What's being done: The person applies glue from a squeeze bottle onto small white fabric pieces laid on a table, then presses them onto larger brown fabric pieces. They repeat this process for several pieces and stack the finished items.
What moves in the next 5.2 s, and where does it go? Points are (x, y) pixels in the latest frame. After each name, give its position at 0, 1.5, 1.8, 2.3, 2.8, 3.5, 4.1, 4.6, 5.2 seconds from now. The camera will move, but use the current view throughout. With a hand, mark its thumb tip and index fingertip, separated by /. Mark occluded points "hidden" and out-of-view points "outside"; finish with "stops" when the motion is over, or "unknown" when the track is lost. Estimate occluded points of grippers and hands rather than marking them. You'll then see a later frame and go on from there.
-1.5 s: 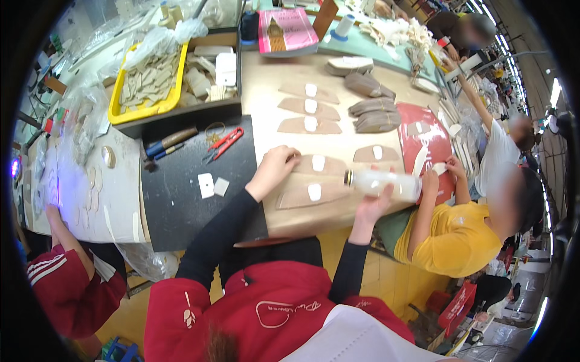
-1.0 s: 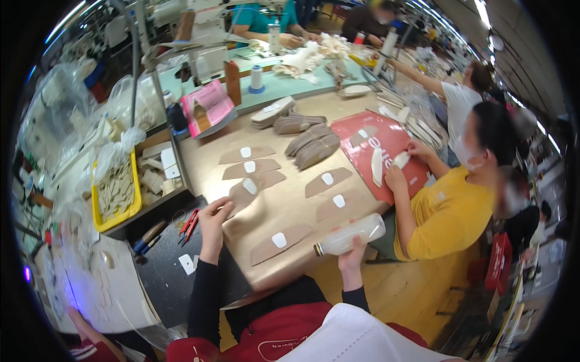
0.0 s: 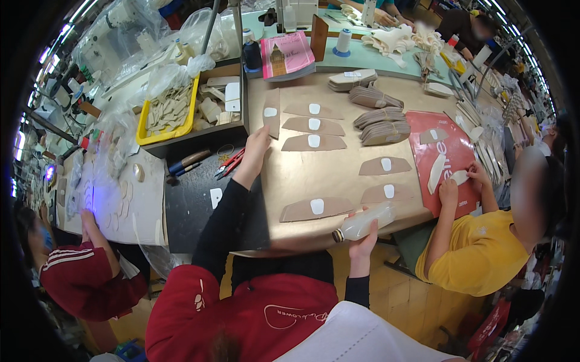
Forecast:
translucent glue squeeze bottle: (365, 223) (336, 155) (333, 157) (346, 158) (341, 158) (352, 167) (408, 222) (409, 230) (408, 235)
brown fabric piece with white patch: (316, 208) (313, 174) (313, 175) (320, 174) (318, 174) (321, 174) (293, 148) (281, 170) (257, 135)
left hand: (269, 125)/(271, 126) (303, 178)/(306, 173) (303, 179)/(306, 176) (301, 177)/(302, 176) (300, 179)/(301, 176) (299, 179)/(302, 175) (277, 152)/(280, 146) (275, 196)/(273, 185) (254, 163)/(254, 148)
right hand: (377, 218)/(364, 207) (321, 160)/(332, 155) (317, 159)/(332, 154) (328, 162)/(339, 156) (326, 161)/(336, 155) (335, 169)/(347, 164) (418, 222)/(416, 209) (417, 228)/(416, 216) (416, 233)/(417, 221)

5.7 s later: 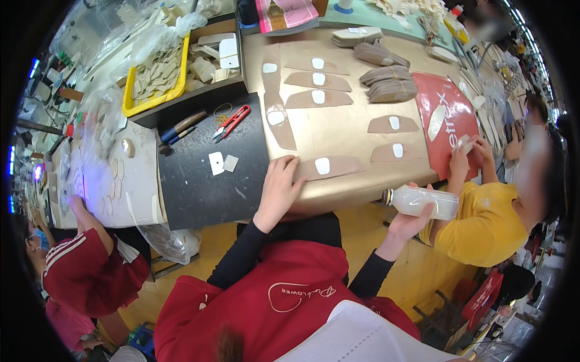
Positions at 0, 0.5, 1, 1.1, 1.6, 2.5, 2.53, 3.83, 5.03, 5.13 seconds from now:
translucent glue squeeze bottle: (422, 202) (423, 195) (369, 121) (357, 116) (369, 123) (358, 139) (360, 140) (430, 206) (418, 200) (418, 201)
brown fabric piece with white patch: (323, 167) (346, 154) (333, 138) (332, 138) (340, 139) (333, 145) (334, 145) (331, 126) (293, 138) (293, 138)
left hand: (301, 176)/(297, 158) (318, 149)/(320, 145) (315, 144)/(315, 131) (315, 146)/(314, 134) (317, 146)/(318, 143) (316, 149)/(318, 144) (315, 148)/(317, 144) (310, 142)/(316, 134) (304, 180)/(304, 164) (305, 183)/(306, 168)
right hand: (433, 202)/(429, 187) (434, 196)/(430, 178) (351, 121)/(362, 115) (341, 119)/(351, 115) (348, 125)/(362, 121) (344, 134)/(356, 128) (346, 135)/(357, 128) (441, 209)/(439, 193) (425, 202)/(427, 183) (425, 202)/(427, 183)

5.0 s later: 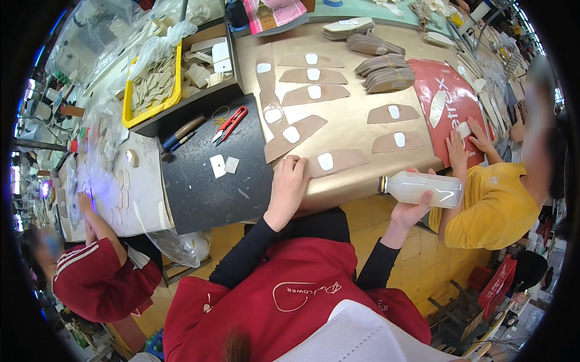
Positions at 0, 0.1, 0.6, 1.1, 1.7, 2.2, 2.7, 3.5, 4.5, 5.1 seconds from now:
translucent glue squeeze bottle: (423, 189) (423, 190) (422, 176) (357, 135) (363, 131) (360, 137) (438, 190) (411, 199) (355, 164) (368, 162)
brown fabric piece with white patch: (325, 162) (331, 168) (346, 142) (336, 147) (337, 147) (336, 147) (344, 143) (346, 119) stops
left hand: (307, 177)/(305, 160) (308, 179)/(307, 164) (327, 154)/(323, 145) (327, 153)/(324, 141) (328, 152)/(325, 140) (326, 153)/(324, 143) (325, 145)/(330, 141) (320, 152)/(323, 140) (319, 180)/(319, 163) (319, 180)/(318, 164)
right hand: (430, 190)/(431, 171) (430, 191)/(431, 171) (422, 176)/(434, 156) (341, 137)/(354, 128) (344, 133)/(355, 126) (342, 143)/(353, 131) (442, 192)/(444, 173) (413, 200)/(416, 180) (339, 164)/(348, 151) (343, 167)/(356, 151)

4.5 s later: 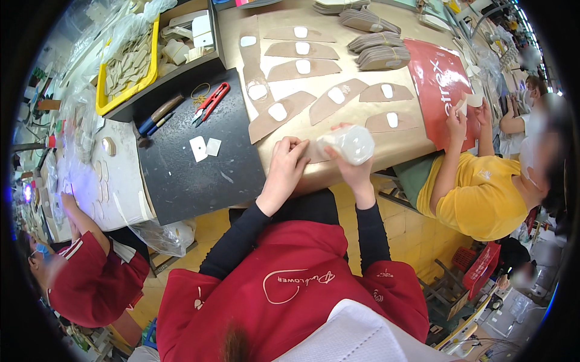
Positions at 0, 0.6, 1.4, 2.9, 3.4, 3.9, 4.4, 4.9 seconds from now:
translucent glue squeeze bottle: (347, 145) (360, 143) (420, 177) (344, 139) (337, 141) (431, 169) (422, 168) (410, 177)
brown fabric piece with white patch: (322, 150) (326, 148) (325, 153) (216, 146) stops
left hand: (307, 160)/(307, 142) (307, 161)/(306, 144) (300, 160)/(303, 147) (300, 168)/(302, 159) (299, 169)/(301, 159) (238, 153)/(236, 145) (196, 147)/(193, 138) (194, 148)/(191, 138)
right hand: (329, 145)/(339, 130) (334, 147)/(348, 130) (431, 181)/(428, 158) (321, 148)/(332, 131) (320, 147)/(330, 127) (438, 176)/(434, 148) (434, 174)/(428, 147) (419, 187)/(414, 151)

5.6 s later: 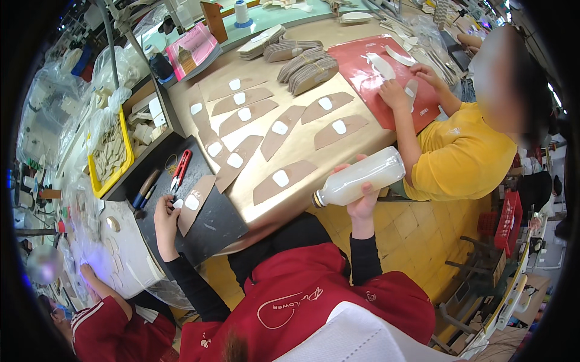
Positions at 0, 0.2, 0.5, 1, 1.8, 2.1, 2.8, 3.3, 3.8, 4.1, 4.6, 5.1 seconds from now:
translucent glue squeeze bottle: (362, 178) (363, 179) (368, 181) (341, 200) (347, 188) (348, 183) (350, 187) (355, 187) (380, 189) (394, 195) (390, 182) (380, 182)
small white card with hole: (178, 205) (177, 206) (144, 202) (279, 179) (235, 182) (175, 193) (186, 195) (183, 200) (281, 166) (297, 154) stops
left hand: (178, 211)/(172, 201) (175, 212)/(170, 205) (146, 208)/(146, 208) (274, 190)/(274, 178) (234, 192)/(229, 180) (188, 199)/(176, 191) (196, 202)/(183, 193) (186, 205)/(178, 196) (272, 169)/(272, 161) (293, 155)/(289, 143) (235, 159)/(229, 150) (189, 180)/(182, 173)
right hand: (365, 184)/(356, 154) (365, 185)/(358, 155) (372, 187)/(365, 155) (321, 226)/(351, 168) (348, 202)/(355, 153) (347, 193)/(355, 150) (348, 196)/(355, 154) (352, 195)/(358, 156) (380, 197)/(386, 161) (397, 201)/(400, 170) (397, 186)/(395, 160) (385, 185)/(384, 157)

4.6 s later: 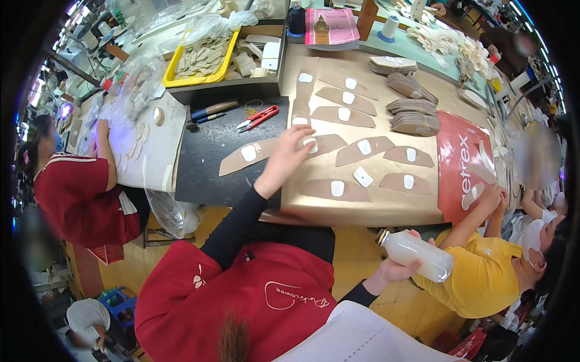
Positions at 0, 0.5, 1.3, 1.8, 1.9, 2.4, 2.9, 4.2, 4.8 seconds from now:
translucent glue squeeze bottle: (417, 254) (411, 249) (416, 244) (421, 248) (417, 244) (406, 240) (405, 245) hidden (412, 240)
left hand: (313, 144)/(312, 133) (257, 130)/(256, 120) (270, 60)/(267, 54) (279, 65)/(277, 45) (277, 64)/(275, 47) (268, 62)/(268, 49) (267, 56)/(263, 45) (277, 53)/(277, 45) (283, 47)/(274, 54)
right hand: (422, 261)/(431, 239) (415, 254)/(426, 231) (418, 249)/(430, 227) (423, 250)/(436, 232) (419, 247)/(432, 229) (401, 244)/(422, 226) (402, 248)/(419, 229) unknown

